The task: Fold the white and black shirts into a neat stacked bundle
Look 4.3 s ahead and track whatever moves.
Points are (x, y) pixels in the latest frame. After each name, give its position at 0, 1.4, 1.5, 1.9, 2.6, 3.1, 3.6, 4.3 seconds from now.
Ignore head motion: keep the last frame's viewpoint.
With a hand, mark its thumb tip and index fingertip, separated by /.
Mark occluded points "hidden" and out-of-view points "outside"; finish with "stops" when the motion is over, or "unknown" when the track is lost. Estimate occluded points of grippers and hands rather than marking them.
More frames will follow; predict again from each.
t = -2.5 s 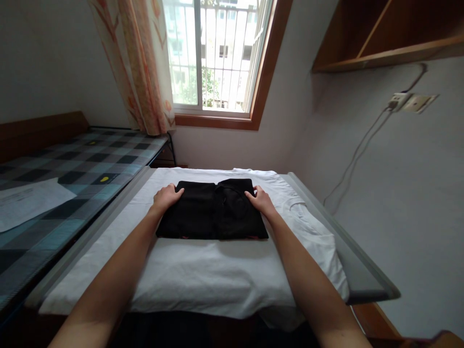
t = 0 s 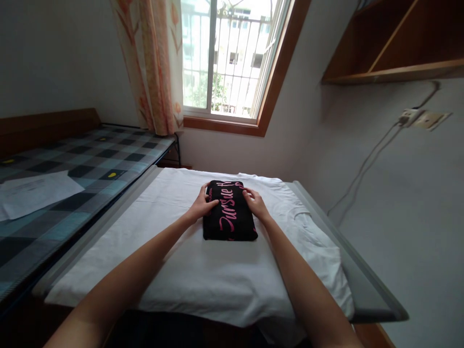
left hand: (221, 200)/(214, 187) (226, 205)/(228, 194) (229, 214)/(229, 196) (225, 207)/(226, 195) stops
right hand: (243, 190)/(242, 187) (231, 204)/(230, 193) stops

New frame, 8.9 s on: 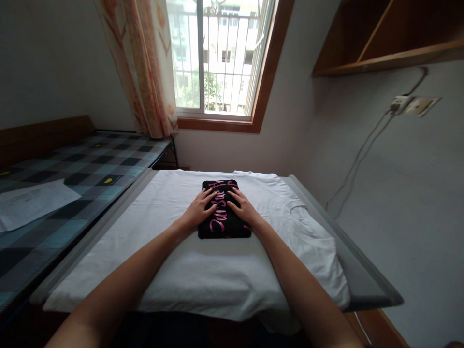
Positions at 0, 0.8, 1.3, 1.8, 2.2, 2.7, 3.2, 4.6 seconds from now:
black shirt with pink lettering: (223, 210) (223, 210) (223, 210) (223, 210) (223, 210) (223, 210) (223, 210) (200, 210)
left hand: (217, 205)/(218, 193) (217, 205)/(218, 193) (217, 206)/(218, 193) (217, 205)/(218, 193) (217, 205)/(218, 193) (217, 206)/(218, 193) (217, 205)/(218, 193) (190, 204)/(193, 193)

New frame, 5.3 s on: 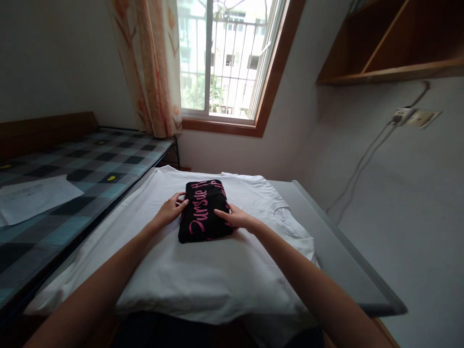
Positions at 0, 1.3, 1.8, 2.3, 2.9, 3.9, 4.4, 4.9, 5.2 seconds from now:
black shirt with pink lettering: (205, 210) (269, 202) (306, 162) (302, 193) stops
white T-shirt: (203, 248) (203, 248) (203, 248) (203, 248) (203, 248) (211, 238) (216, 231) (217, 231) (217, 219)
left hand: (190, 200)/(188, 194) (195, 209)/(196, 207) stops
right hand: (213, 212)/(217, 212) (289, 196)/(284, 182) (321, 167)/(333, 156) (307, 199)/(325, 193) (290, 203)/(289, 193) (248, 201)/(250, 193) (253, 208)/(253, 201) (251, 218)/(254, 206) (246, 204)/(249, 195)

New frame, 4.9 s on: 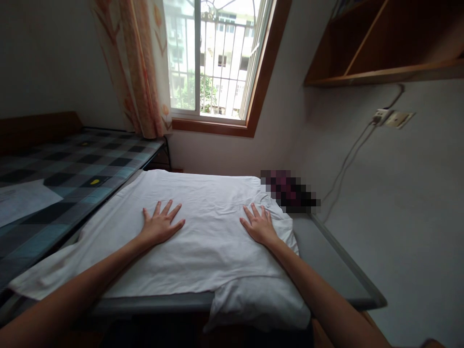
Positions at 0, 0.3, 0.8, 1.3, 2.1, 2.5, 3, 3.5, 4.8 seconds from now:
white T-shirt: (202, 234) (203, 221) (205, 217) (205, 217) (203, 217) (204, 217) (203, 211) (204, 212) (205, 207)
left hand: (183, 220)/(181, 205) (185, 207)/(182, 195) (183, 202)/(182, 193) (184, 204)/(183, 194) (183, 204)/(182, 195) (191, 211)/(185, 198) (189, 205)/(186, 195) (194, 212)/(192, 200) (192, 211)/(193, 201)
right hand: (241, 219)/(244, 206) (236, 205)/(239, 195) (239, 204)/(242, 196) (241, 207)/(242, 199) (240, 207)/(242, 199) (236, 211)/(243, 201) (236, 206)/(240, 197) (244, 207)/(249, 199) (243, 207)/(246, 201)

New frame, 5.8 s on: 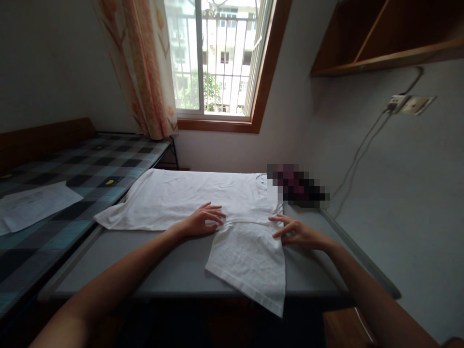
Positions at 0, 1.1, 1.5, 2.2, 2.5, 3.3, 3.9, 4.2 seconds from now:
white T-shirt: (210, 203) (205, 200) (205, 200) (201, 199) stops
left hand: (217, 228)/(223, 227) (219, 228)/(229, 214) (218, 226)/(230, 221) (220, 202)/(216, 190) (221, 209)/(222, 207) (223, 208)/(224, 195) (220, 207)/(218, 197) (222, 212)/(220, 203)
right hand: (277, 242)/(272, 238) (262, 210)/(254, 198) (262, 204)/(262, 208) (259, 200)/(260, 198) (259, 212)/(263, 212) (257, 195)/(251, 189) (260, 200)/(264, 199) (265, 205)/(267, 203)

